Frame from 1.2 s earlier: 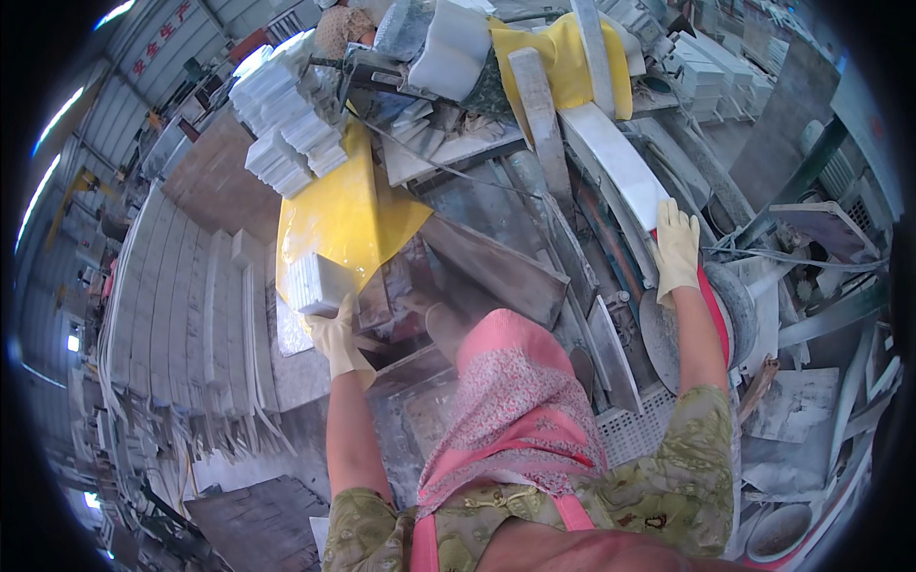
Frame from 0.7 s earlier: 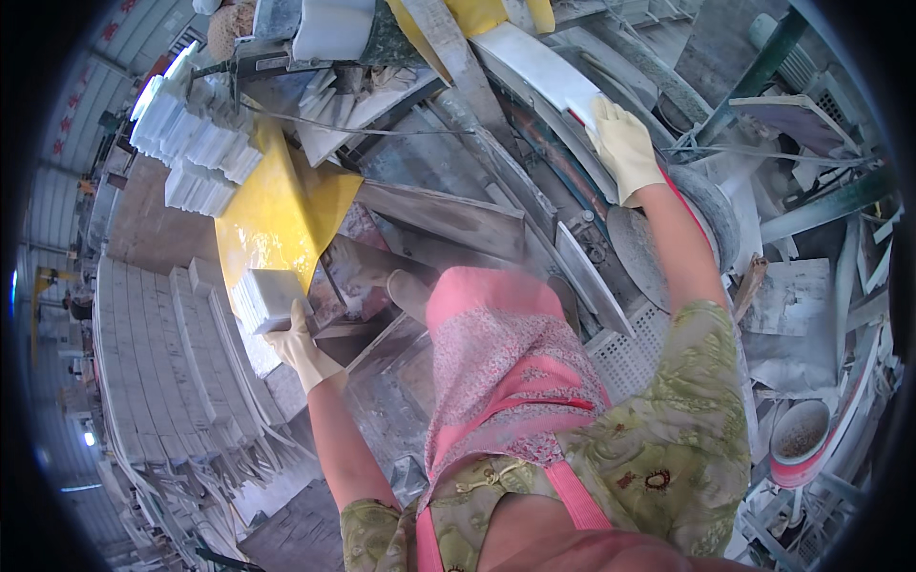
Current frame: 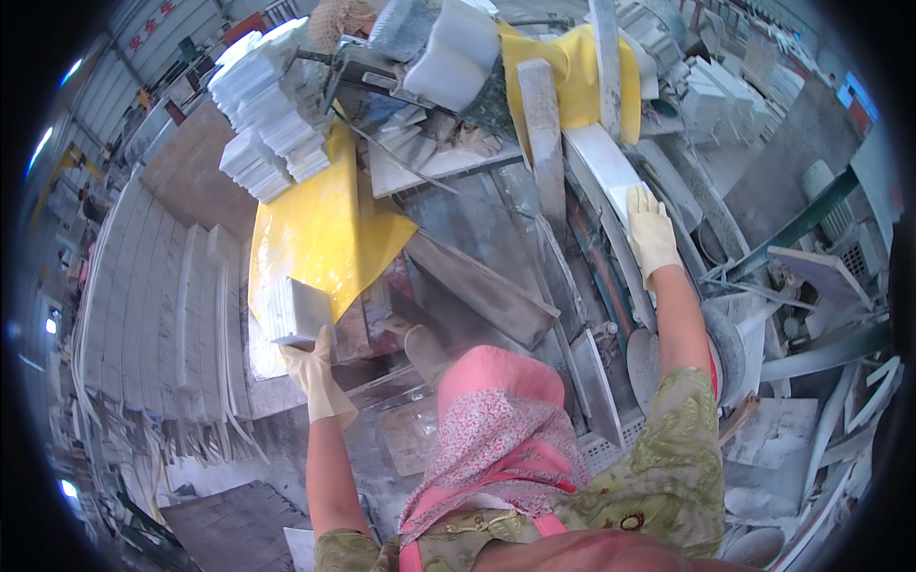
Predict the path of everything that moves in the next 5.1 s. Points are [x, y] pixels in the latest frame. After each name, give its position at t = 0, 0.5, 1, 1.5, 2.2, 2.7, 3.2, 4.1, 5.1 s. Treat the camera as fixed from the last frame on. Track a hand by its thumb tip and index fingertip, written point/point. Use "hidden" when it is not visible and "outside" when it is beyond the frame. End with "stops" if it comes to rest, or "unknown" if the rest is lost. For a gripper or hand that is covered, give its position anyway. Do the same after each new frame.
thick stack of white stone tiles: [296, 310] [296, 310] [296, 310] [294, 305] [305, 304] [303, 300] [302, 318] [241, 289] [239, 135]
thin bunch of white stone tiles: [633, 202] [470, 177] [330, 276] [328, 276] [329, 289] hidden hidden hidden hidden
left hand: [325, 327]/[281, 328] [339, 319]/[298, 323] [351, 327]/[303, 312] [305, 331]/[300, 313] [294, 288]/[294, 313] [327, 295]/[271, 293] [309, 322]/[264, 315] [233, 298]/[243, 285] [225, 128]/[242, 143]
right hand: [634, 219]/[635, 189] [469, 175]/[478, 169] [312, 288]/[329, 274] [334, 311]/[313, 293] [326, 342]/[333, 285] [318, 354]/[336, 302] [339, 316]/[337, 308] [269, 290]/[257, 269] [225, 114]/[251, 104]

